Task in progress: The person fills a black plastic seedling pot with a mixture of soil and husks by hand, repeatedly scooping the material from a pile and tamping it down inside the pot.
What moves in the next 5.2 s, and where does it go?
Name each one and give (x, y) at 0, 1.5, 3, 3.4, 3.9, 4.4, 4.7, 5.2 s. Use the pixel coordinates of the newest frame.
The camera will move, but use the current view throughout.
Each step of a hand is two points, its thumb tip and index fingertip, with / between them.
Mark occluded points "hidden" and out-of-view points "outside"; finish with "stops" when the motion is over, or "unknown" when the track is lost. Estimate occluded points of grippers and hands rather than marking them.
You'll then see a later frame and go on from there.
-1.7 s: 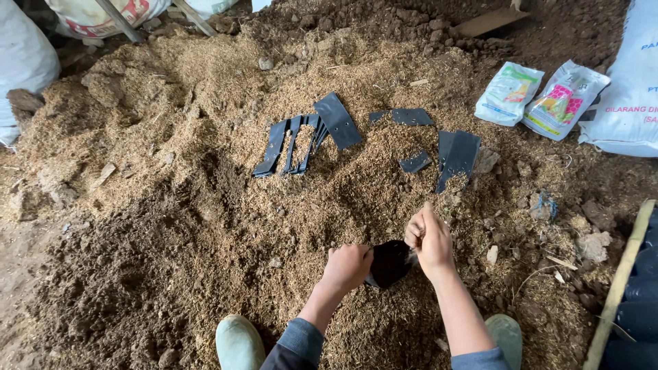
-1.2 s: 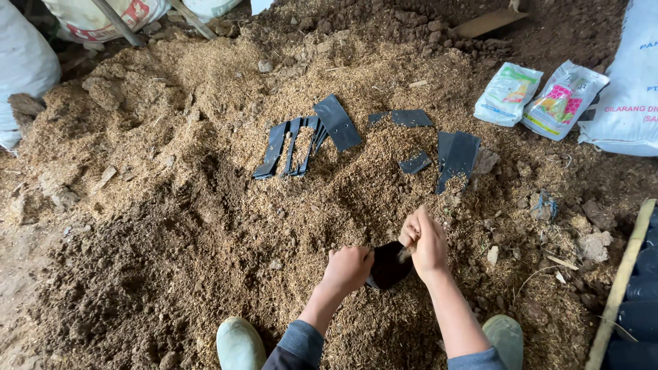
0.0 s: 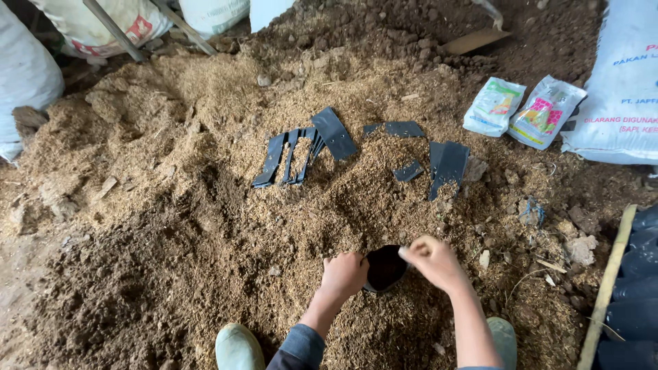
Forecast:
right hand: (397, 250)/(409, 252) (398, 296)/(391, 282) (414, 221)/(402, 241) (426, 221)/(411, 231) (412, 223)/(402, 243) (426, 221)/(412, 239) (408, 224)/(399, 231) (402, 228)/(400, 230)

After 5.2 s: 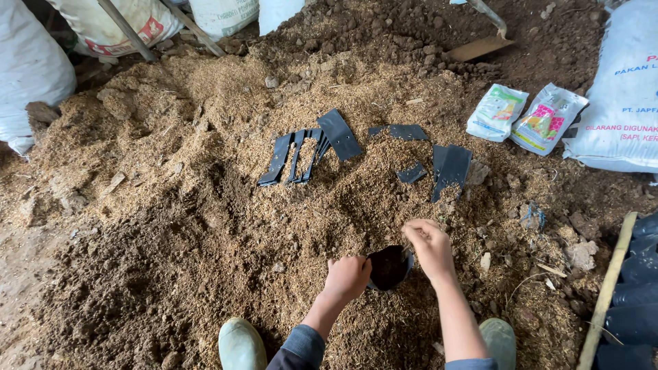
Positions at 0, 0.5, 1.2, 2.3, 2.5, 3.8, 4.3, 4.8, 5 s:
right hand: (405, 227)/(403, 228) (407, 261)/(411, 263) (410, 261)/(413, 265) (396, 254)/(406, 255) (409, 263)/(413, 266) (396, 289)/(396, 296) (451, 233)/(445, 247) (428, 217)/(419, 240) (412, 219)/(401, 235)

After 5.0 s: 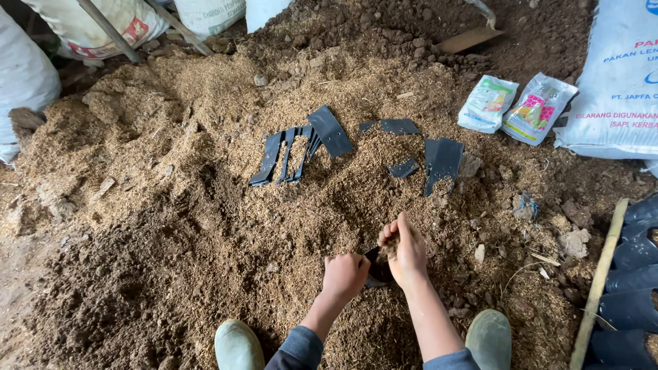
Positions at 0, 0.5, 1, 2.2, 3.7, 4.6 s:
right hand: (403, 214)/(393, 231) (415, 214)/(407, 230) (400, 217)/(393, 231) (434, 237)/(429, 254) (402, 276)/(408, 251) (395, 284)/(391, 269)

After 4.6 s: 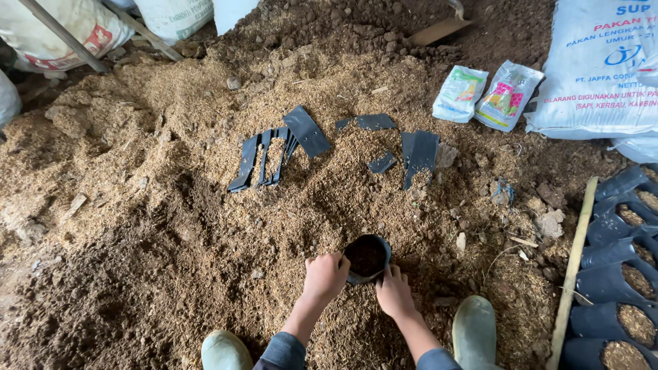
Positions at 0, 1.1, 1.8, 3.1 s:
right hand: (379, 280)/(374, 265) (408, 250)/(401, 256) (379, 210)/(375, 232) (383, 246)/(387, 248)

